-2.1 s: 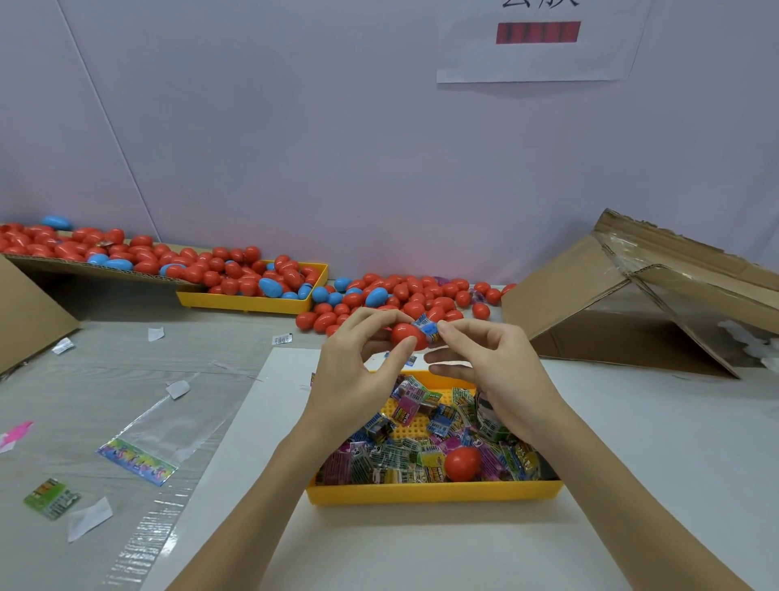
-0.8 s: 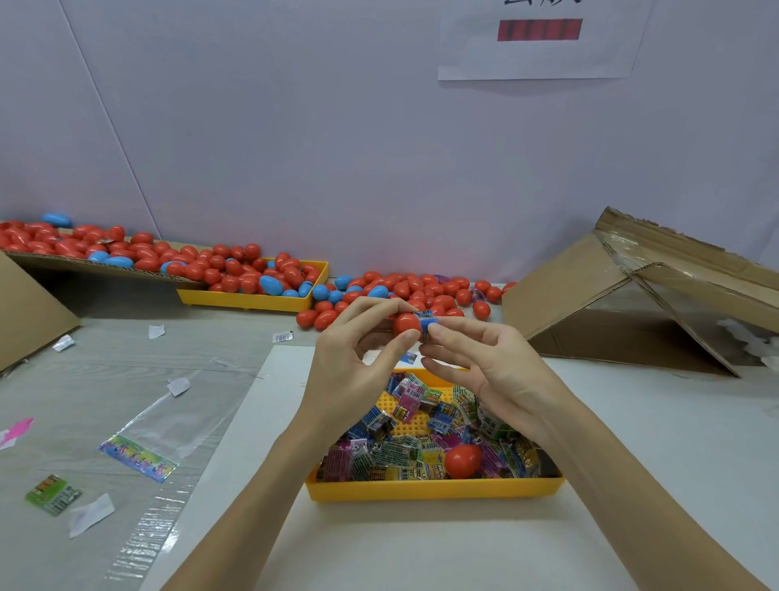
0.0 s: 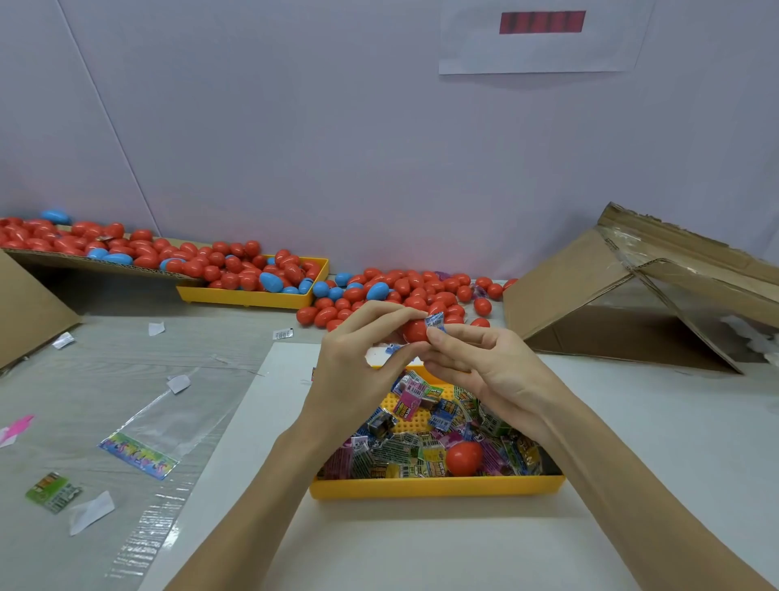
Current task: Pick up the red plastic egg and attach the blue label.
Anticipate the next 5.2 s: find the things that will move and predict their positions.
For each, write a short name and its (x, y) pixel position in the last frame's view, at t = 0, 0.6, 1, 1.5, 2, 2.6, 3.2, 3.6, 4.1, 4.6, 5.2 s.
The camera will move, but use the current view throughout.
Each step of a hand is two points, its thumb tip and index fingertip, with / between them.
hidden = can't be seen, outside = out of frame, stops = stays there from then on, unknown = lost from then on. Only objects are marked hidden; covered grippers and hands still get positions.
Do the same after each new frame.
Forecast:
red plastic egg: (416, 331) (415, 336) (418, 337) (413, 336) (419, 330) (415, 334) (418, 335) (421, 329) (419, 335) (430, 324) (414, 321)
blue sleeve label: (435, 322) (431, 327) (433, 332) (428, 334) (433, 341) (429, 345) (430, 350) (429, 337) (425, 348) (435, 326) (423, 322)
left hand: (421, 343)/(418, 309) (418, 350)/(416, 311) (416, 351)/(417, 307) (418, 347)/(419, 305) (427, 349)/(416, 297) (415, 352)/(413, 310) (417, 344)/(418, 311) (416, 332)/(423, 305) (413, 336)/(420, 312) (419, 330)/(419, 307) (414, 332)/(406, 295)
right hand: (429, 332)/(416, 333) (422, 331)/(409, 335) (422, 332)/(409, 340) (420, 333)/(404, 345) (425, 327)/(405, 347) (421, 329)/(396, 350) (422, 333)/(406, 345) (427, 322)/(401, 339) (421, 331)/(399, 336) (416, 336)/(426, 305) (432, 321)/(412, 316)

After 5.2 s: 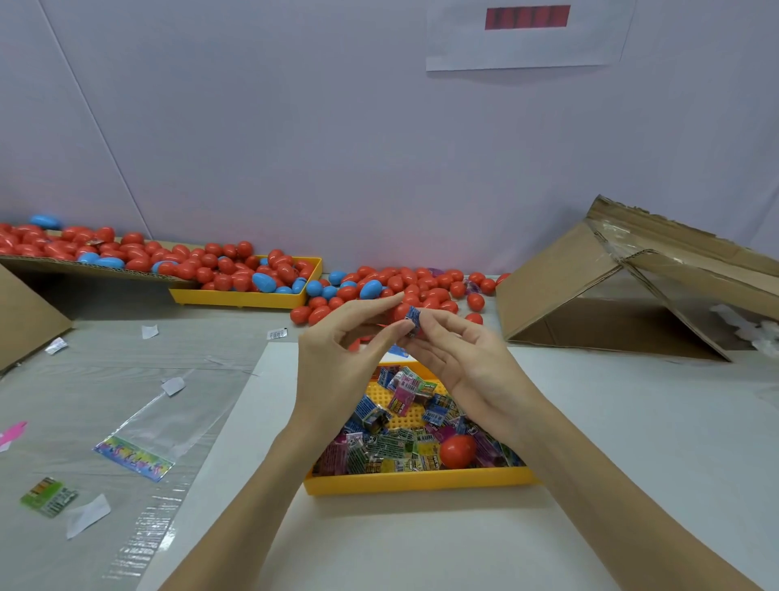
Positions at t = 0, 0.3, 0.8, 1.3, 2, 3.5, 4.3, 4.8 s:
red plastic egg: (405, 317) (410, 321) (408, 319) (403, 333) (412, 337) (406, 326) (409, 338) (410, 341)
blue sleeve label: (414, 318) (414, 333) (414, 326) (404, 343) (410, 352) (408, 320) (405, 331) (399, 328)
left hand: (406, 328)/(397, 292) (400, 323)/(402, 290) (405, 325)/(417, 286) (392, 336)/(409, 304) (404, 341)/(421, 309) (407, 331)/(406, 294) (399, 330)/(406, 310) (407, 331)/(411, 315)
right hand: (423, 316)/(403, 312) (422, 307)/(402, 312) (422, 313)/(415, 311) (419, 338)/(418, 332) (430, 328)/(430, 324) (424, 315)/(398, 331) (416, 318)/(397, 337) (414, 324)/(402, 341)

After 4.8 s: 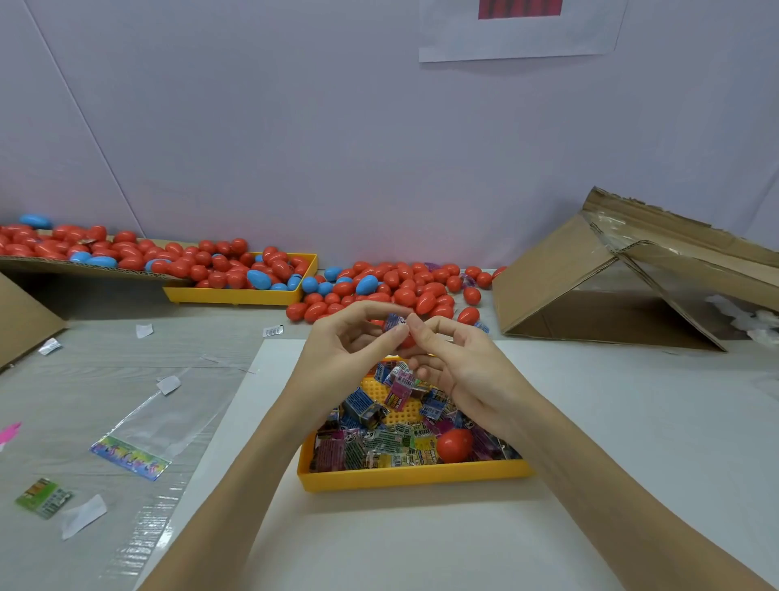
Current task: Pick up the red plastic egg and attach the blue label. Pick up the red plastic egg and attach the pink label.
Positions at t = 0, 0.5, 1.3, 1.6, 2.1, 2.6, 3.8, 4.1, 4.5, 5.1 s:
red plastic egg: (405, 336) (404, 340) (431, 305) (393, 321) (363, 314) (378, 348) (391, 349) (389, 332) (388, 337) (376, 352)
pink sleeve label: hidden hidden hidden hidden (399, 379) (412, 344) (432, 330) (434, 340) stops
left hand: (402, 326)/(406, 309) (398, 329)/(397, 320) (397, 335)/(398, 341) (403, 324)/(407, 307) (372, 313)/(377, 284) (421, 350)/(415, 350) (406, 329)/(406, 339) (382, 314)/(405, 318) (392, 313)/(389, 321) (425, 345)/(423, 349)
right hand: (409, 318)/(398, 336) (406, 328)/(408, 343) (442, 306)/(431, 294) (411, 312)/(396, 320) (396, 364)/(409, 367) (424, 333)/(420, 342) (442, 328)/(432, 319) (438, 332)/(431, 321) (441, 337)/(424, 319) (426, 340)/(423, 342)

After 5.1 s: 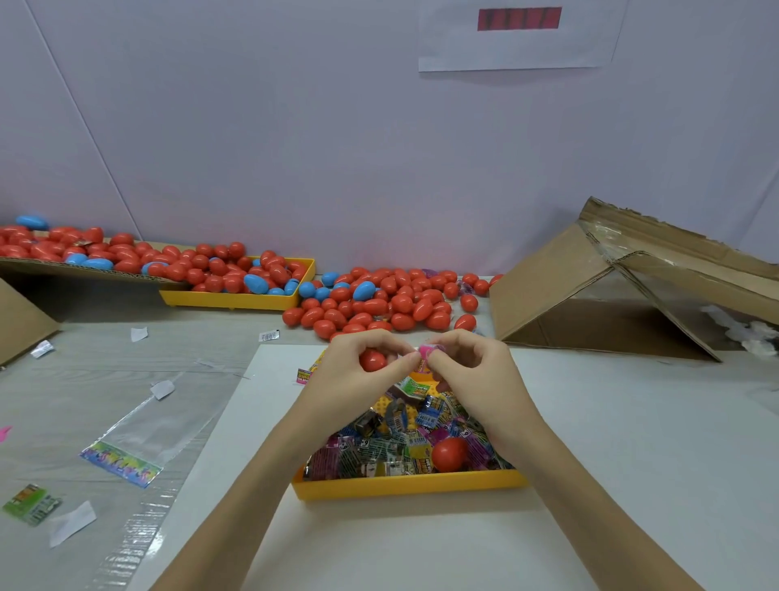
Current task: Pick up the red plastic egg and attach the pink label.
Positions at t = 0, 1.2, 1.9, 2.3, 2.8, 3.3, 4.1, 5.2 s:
red plastic egg: (372, 359) (406, 349) (409, 351) (402, 340) (407, 343) (400, 330) (407, 336) (400, 331)
pink sleeve label: (427, 351) (430, 342) (427, 344) (423, 336) (425, 341) (420, 324) (429, 333) (423, 329)
left hand: (421, 353)/(419, 356) (416, 364)/(413, 325) (417, 361)/(418, 335) (412, 347)/(405, 327) (417, 350)/(411, 328) (408, 335)/(403, 313) (411, 339)/(412, 314) (410, 339)/(406, 313)
right hand: (422, 348)/(419, 350) (436, 339)/(434, 351) (433, 342)/(436, 355) (434, 335)/(422, 348) (430, 340)/(418, 348) (433, 335)/(425, 328) (439, 319)/(432, 304) (437, 334)/(420, 335)

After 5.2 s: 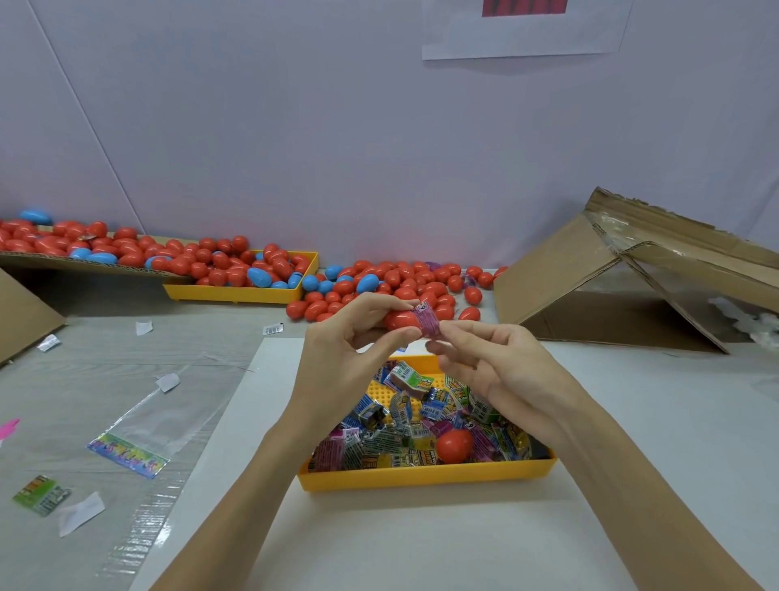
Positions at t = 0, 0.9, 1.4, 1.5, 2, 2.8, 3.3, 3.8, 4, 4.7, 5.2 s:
red plastic egg: (404, 323) (412, 331) (409, 323) (407, 321) (405, 323) (418, 329) (418, 335) (389, 341) (388, 337) (395, 348) (399, 332)
pink sleeve label: (427, 320) (433, 321) (430, 313) (429, 316) (426, 316) (434, 321) (441, 316) (441, 325) (435, 340) (426, 336) (448, 335)
left hand: (415, 331)/(410, 305) (420, 339)/(418, 307) (419, 330)/(415, 305) (414, 320)/(412, 305) (406, 315)/(408, 304) (412, 316)/(419, 313) (424, 348)/(417, 302) (396, 320)/(412, 342) (431, 341)/(418, 337) (432, 338)/(418, 347) (412, 325)/(405, 329)
right hand: (441, 326)/(424, 327) (434, 330)/(420, 330) (436, 318)/(413, 330) (441, 309)/(413, 329) (433, 321)/(429, 322) (442, 322)/(433, 328) (458, 311)/(448, 315) (460, 300)/(451, 316) (446, 313)/(431, 341) (432, 334)/(437, 324) (450, 325)/(446, 315)

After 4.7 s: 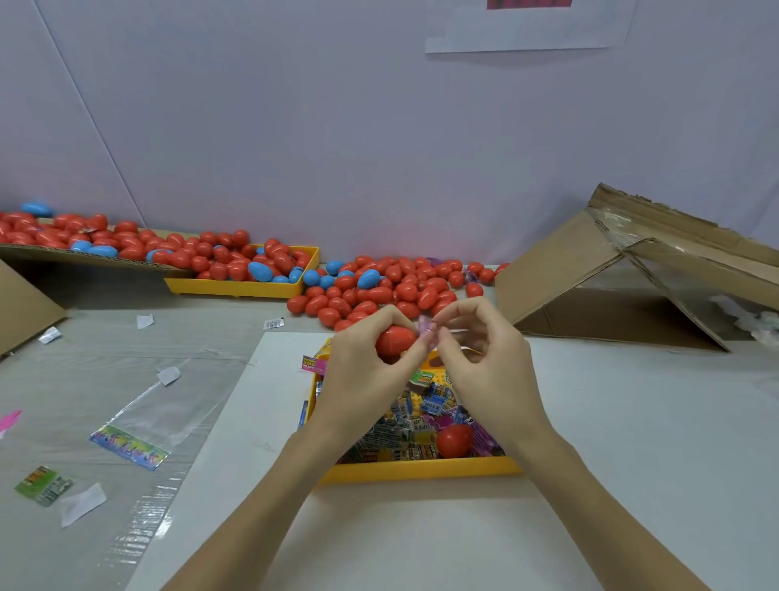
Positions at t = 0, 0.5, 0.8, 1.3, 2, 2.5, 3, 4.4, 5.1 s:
red plastic egg: (396, 342) (400, 327) (418, 337) (422, 336) (420, 335) (383, 336) (374, 333) (412, 330) (413, 330)
pink sleeve label: (427, 330) (449, 330) (445, 328) (452, 329) (448, 332) (441, 346) (437, 344) (436, 319) (437, 319)
left hand: (433, 333)/(419, 342) (413, 320)/(406, 324) (425, 334)/(417, 319) (424, 335)/(433, 305) (424, 332)/(433, 307) (431, 323)/(424, 324) (428, 331)/(417, 332) (416, 327)/(423, 309) (416, 326)/(421, 309)
right hand: (433, 329)/(438, 319) (452, 320)/(447, 310) (453, 316)/(443, 307) (458, 313)/(447, 307) (447, 323)/(440, 312) (442, 328)/(430, 325) (442, 318)/(430, 315) stops

